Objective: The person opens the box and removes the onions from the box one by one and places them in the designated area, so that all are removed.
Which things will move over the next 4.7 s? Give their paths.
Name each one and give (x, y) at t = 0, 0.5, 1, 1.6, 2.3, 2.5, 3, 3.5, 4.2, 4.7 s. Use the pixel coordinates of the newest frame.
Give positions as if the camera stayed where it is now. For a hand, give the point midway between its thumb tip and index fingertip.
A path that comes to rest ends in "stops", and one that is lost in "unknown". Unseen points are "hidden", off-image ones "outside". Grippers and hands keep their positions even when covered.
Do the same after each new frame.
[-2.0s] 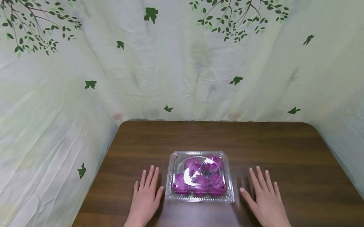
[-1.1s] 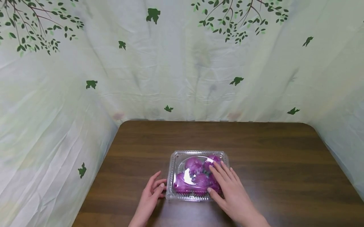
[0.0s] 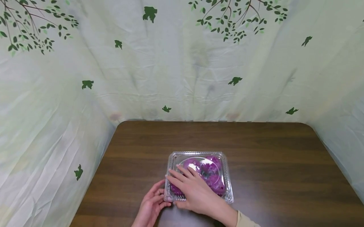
right hand: (165, 190) (161, 192) (162, 193) (162, 197) (164, 198) (164, 197) (162, 197) (163, 194) (182, 189) (200, 185)

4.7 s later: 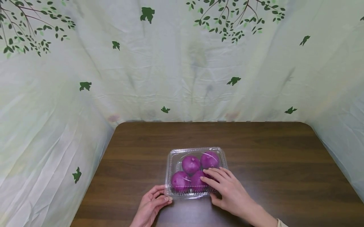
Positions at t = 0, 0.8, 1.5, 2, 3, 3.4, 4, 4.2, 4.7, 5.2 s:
left hand: (163, 193) (165, 185) (173, 183) (173, 182) (172, 183) (170, 183) stops
right hand: (200, 186) (206, 186) (208, 187) (209, 186) (220, 137) (216, 134) (210, 155) (209, 154) (205, 156) (198, 169)

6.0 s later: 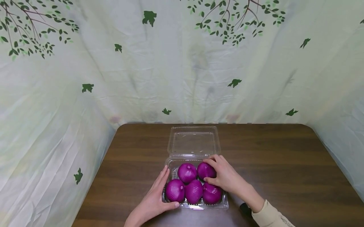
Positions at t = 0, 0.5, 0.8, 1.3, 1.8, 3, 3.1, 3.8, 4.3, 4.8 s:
purple onion: (206, 171) (206, 172) (206, 173) (204, 173) (206, 170) (229, 163) (233, 162) (242, 166) (246, 167) (246, 167)
right hand: (198, 170) (198, 171) (196, 172) (196, 173) (199, 169) (229, 158) (232, 158) (240, 159) (239, 163) (239, 163)

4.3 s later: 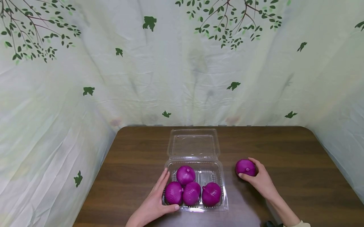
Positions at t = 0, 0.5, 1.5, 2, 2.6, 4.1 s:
right hand: (238, 165) (239, 165) (230, 170) (214, 180) (202, 188) (207, 187)

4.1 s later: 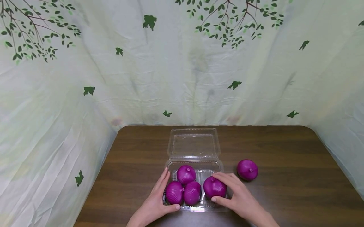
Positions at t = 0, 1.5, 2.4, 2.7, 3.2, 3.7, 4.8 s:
purple onion: (215, 188) (249, 180) (270, 170) (272, 173) (269, 171) stops
right hand: (207, 187) (242, 177) (264, 167) (266, 169) (264, 166) (263, 165) (235, 173)

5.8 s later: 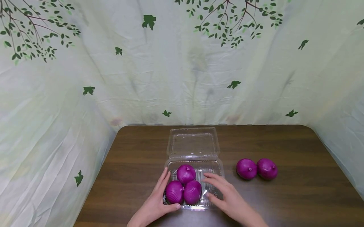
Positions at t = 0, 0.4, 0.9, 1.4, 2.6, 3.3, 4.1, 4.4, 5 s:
purple onion: (192, 192) (192, 192) (193, 192) (193, 192) (200, 183) (204, 185) (227, 190) (232, 188) (255, 184)
right hand: (198, 187) (191, 186) (186, 188) (185, 191) (192, 182) (198, 184) (218, 189) (225, 187) (247, 185)

